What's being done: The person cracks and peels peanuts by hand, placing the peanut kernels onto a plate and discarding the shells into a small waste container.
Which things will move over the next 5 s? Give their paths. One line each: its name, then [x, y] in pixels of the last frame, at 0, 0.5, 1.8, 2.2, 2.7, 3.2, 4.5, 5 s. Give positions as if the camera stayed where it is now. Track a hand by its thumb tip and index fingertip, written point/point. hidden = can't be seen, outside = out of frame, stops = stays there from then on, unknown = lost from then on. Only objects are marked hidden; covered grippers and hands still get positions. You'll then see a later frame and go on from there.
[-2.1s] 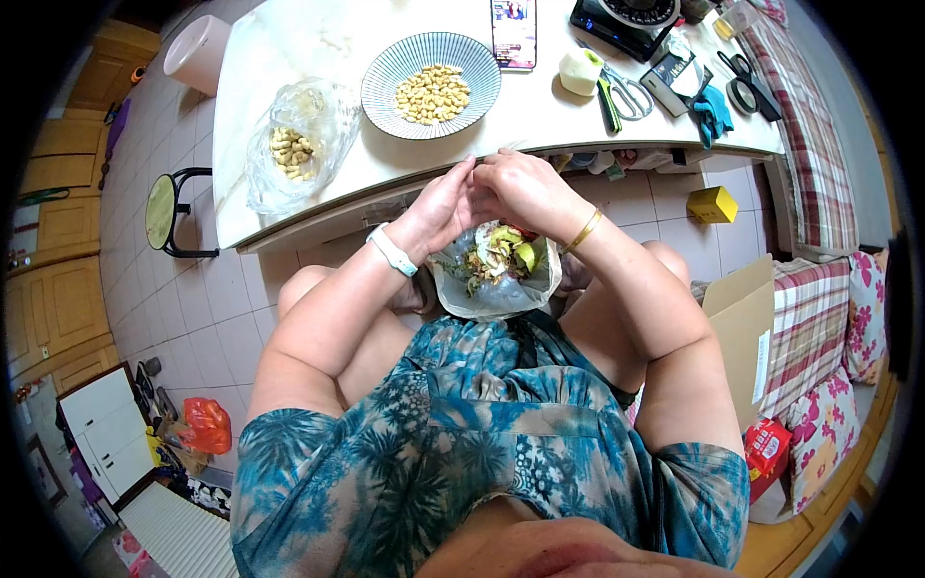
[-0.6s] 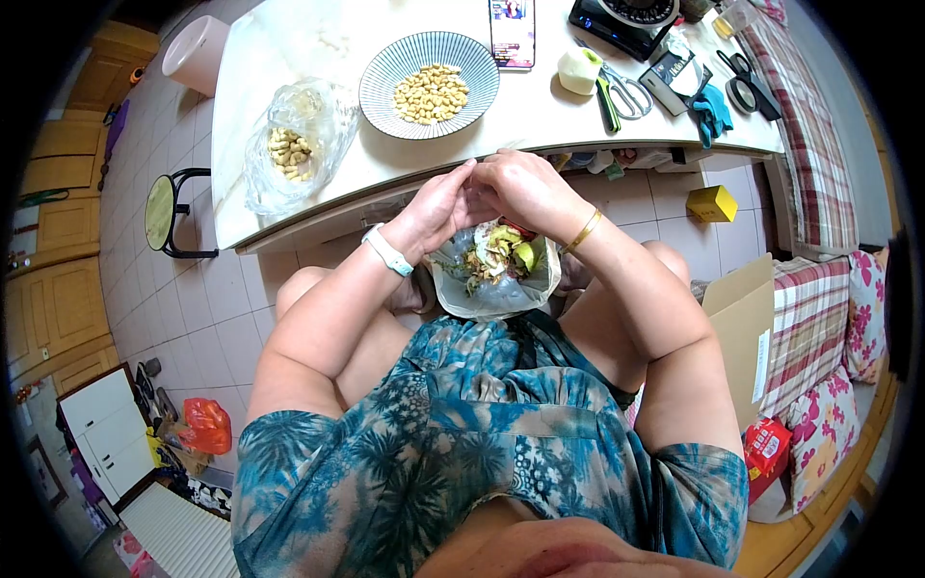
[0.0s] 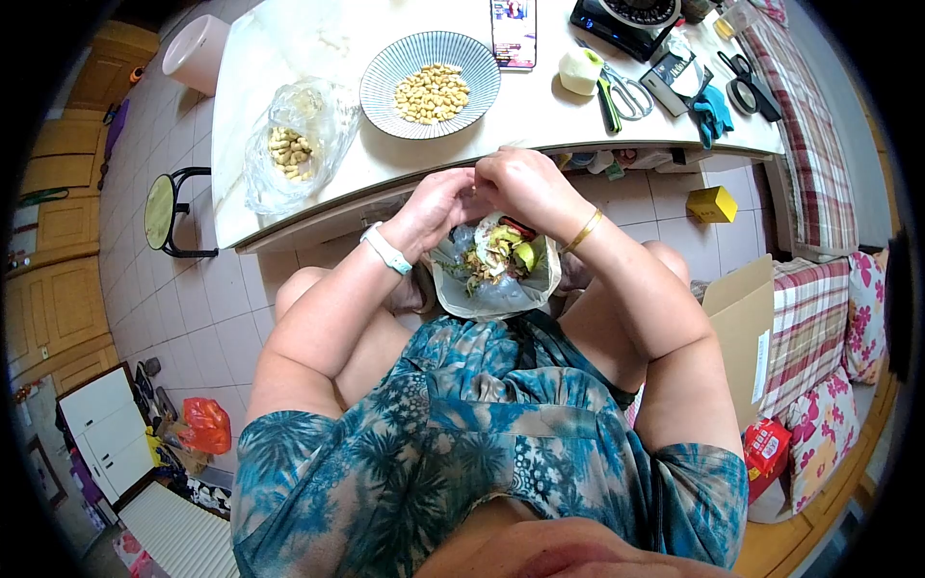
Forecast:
left hand: [473, 173]/[492, 176] [471, 175]/[485, 172] [474, 176]/[488, 179] [470, 168]/[485, 178] [475, 171]/[492, 179] [477, 182]/[499, 182] [492, 189]/[510, 193] [493, 188]/[507, 196]
right hand: [490, 187]/[490, 182] [498, 200]/[506, 201] [504, 228]/[514, 220] [482, 213]/[495, 201] [489, 185]/[495, 180] [491, 190]/[497, 183] [499, 192]/[502, 186] [502, 192]/[507, 188]

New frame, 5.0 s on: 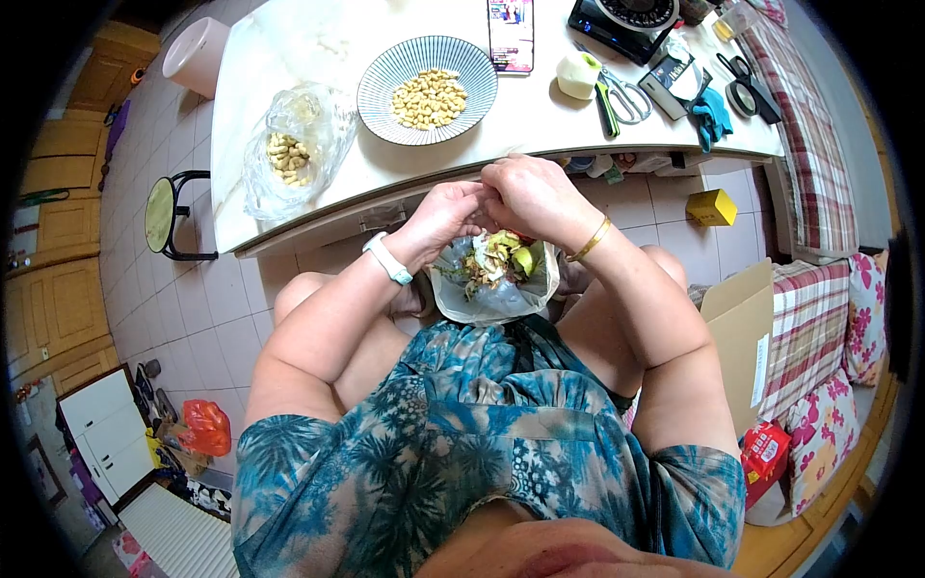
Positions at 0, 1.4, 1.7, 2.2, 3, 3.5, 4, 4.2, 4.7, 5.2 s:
left hand: [490, 192]/[503, 200] [505, 229]/[510, 241] [520, 234]/[517, 243] [526, 228]/[535, 237] [507, 193]/[521, 199] [479, 167]/[495, 198] [451, 163]/[478, 195] [458, 160]/[473, 192] [495, 190]/[485, 206] [491, 255]/[494, 238]
right hand: [498, 197]/[503, 192] [488, 178]/[496, 174] [477, 190]/[481, 183] outside [513, 202]/[518, 186] [495, 187]/[499, 174] [469, 180]/[472, 169] [471, 179]/[477, 168] [484, 159]/[487, 154] outside/[546, 566]

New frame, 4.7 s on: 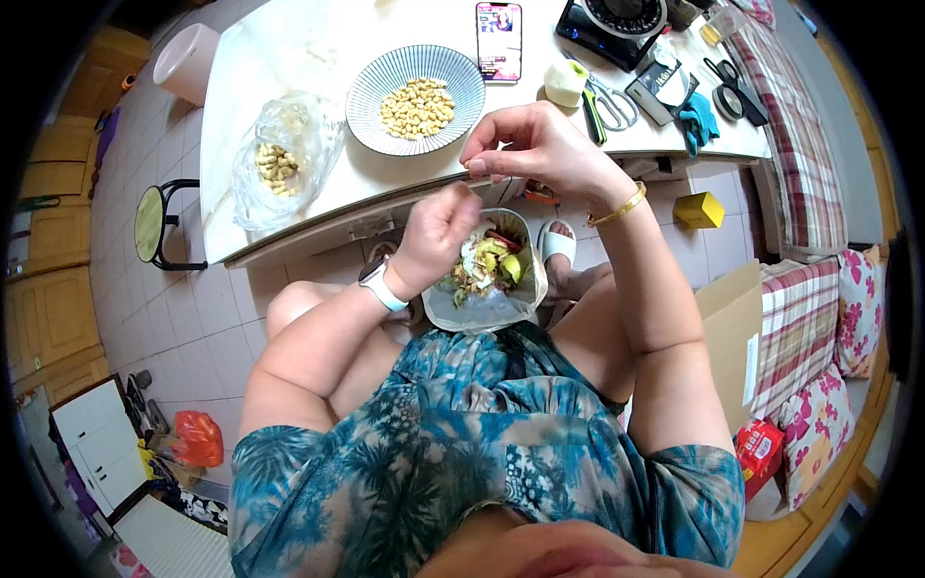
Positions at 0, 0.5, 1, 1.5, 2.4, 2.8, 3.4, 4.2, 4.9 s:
left hand: [483, 200]/[474, 216] [479, 263]/[482, 246] [481, 261]/[481, 246] [481, 264]/[476, 249] [482, 266]/[476, 252] [484, 263]/[473, 258] [482, 257]/[489, 249] [476, 269]/[470, 254] [346, 175]/[344, 179]
right hand: [472, 170]/[475, 165] outside/[544, 568] [581, 553]/[569, 515] [608, 552]/[593, 516] [605, 542]/[595, 510] [608, 540]/[599, 513] [431, 329]/[433, 322] [487, 231]/[488, 229] [474, 228]/[475, 226]

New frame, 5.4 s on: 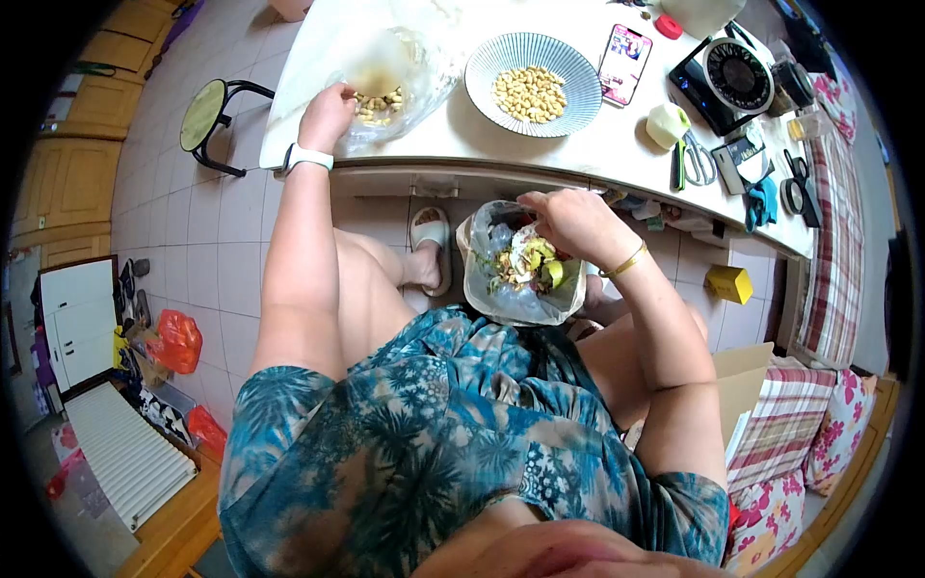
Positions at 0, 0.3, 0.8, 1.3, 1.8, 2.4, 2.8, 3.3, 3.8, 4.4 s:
peanut: hidden hidden hidden hidden hidden [394, 56] [539, 114] hidden hidden [589, 174]
left hand: [354, 99]/[354, 92] [349, 112]/[346, 99] [360, 110]/[355, 102] [371, 111]/[368, 99] [396, 104]/[392, 92] [397, 62]/[402, 49] [519, 117]/[540, 112] [558, 131]/[570, 125] [582, 165]/[591, 132] [602, 184]/[615, 124]
right hand: [544, 227]/[530, 204] [545, 237]/[533, 212] [543, 237]/[536, 215] [545, 235]/[537, 212] [544, 232]/[538, 212] [546, 194]/[535, 174] [556, 133]/[557, 106] [563, 149]/[565, 132] [579, 168]/[583, 151] [587, 184]/[601, 162]

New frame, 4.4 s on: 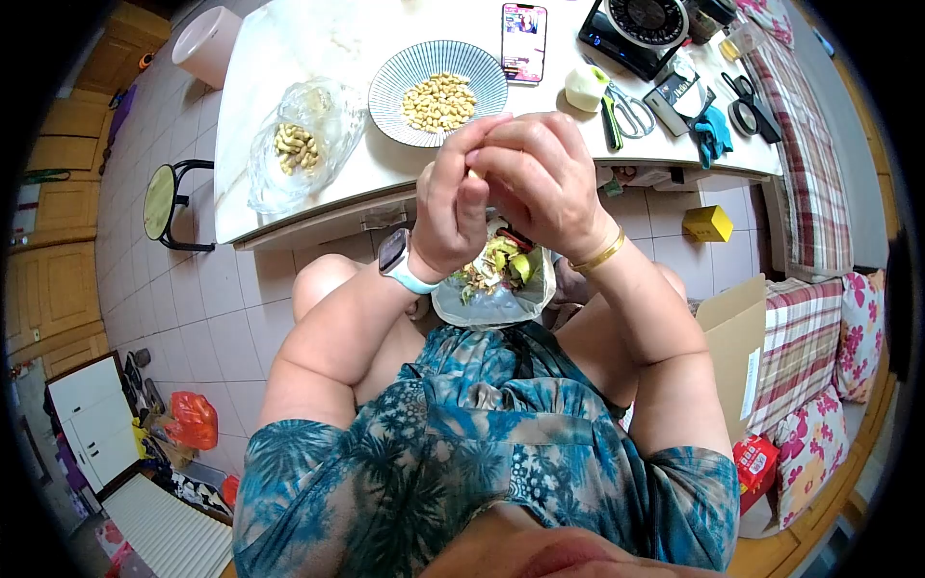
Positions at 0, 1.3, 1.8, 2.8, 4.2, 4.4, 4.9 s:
peanut: [473, 175] hidden [475, 132] [468, 130] hidden hidden [456, 135]
left hand: [479, 183]/[491, 113] [471, 147]/[491, 107] [462, 123]/[488, 106] [460, 126]/[492, 118] [444, 130]/[474, 125] stops
right hand: [479, 184]/[479, 160] [481, 159]/[480, 137] [482, 144]/[486, 129] [482, 140]/[478, 124] [477, 157]/[461, 136] [477, 162]/[464, 139] [476, 160]/[470, 143]

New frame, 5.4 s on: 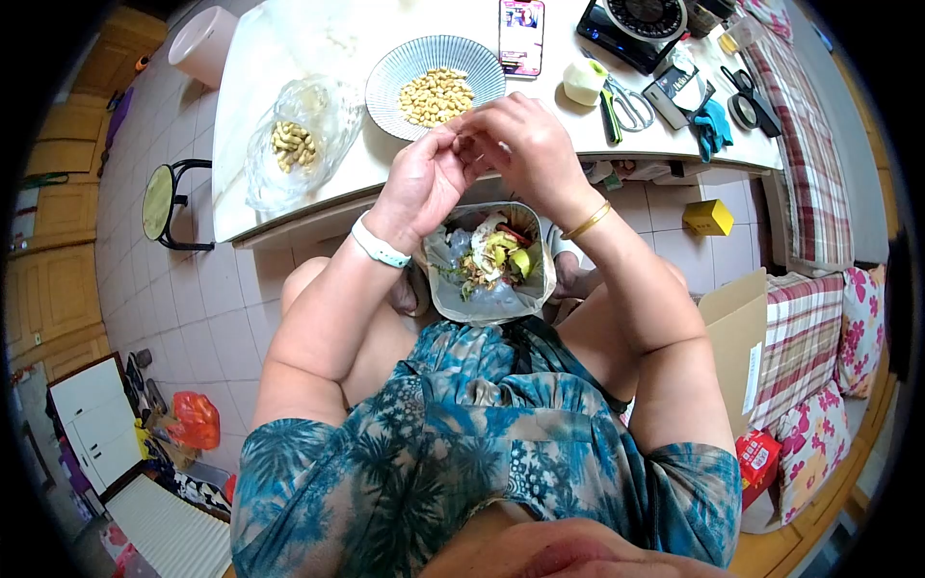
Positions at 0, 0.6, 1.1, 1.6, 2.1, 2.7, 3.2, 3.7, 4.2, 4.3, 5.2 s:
peanut: [469, 116] [489, 101] [494, 100] [472, 135] [449, 139] [467, 159] [468, 184] [485, 147] [489, 150] [487, 146] hidden
left hand: [450, 124]/[480, 113] [475, 146]/[490, 124] [474, 150]/[482, 129] [446, 129]/[485, 138] [441, 134]/[454, 157] [457, 149]/[460, 180] [459, 169]/[460, 194] [491, 213]/[483, 212] [488, 177]/[494, 189] [467, 148]/[494, 164] [464, 153]/[481, 151]
right hand: [484, 144]/[479, 128] [500, 103]/[495, 93] [504, 100]/[497, 92] [481, 135]/[480, 122] [500, 162]/[499, 154] [487, 170]/[493, 157] [476, 193]/[481, 179] [491, 157]/[482, 146] [498, 158]/[490, 146] [497, 156]/[490, 143] [478, 165]/[471, 145]

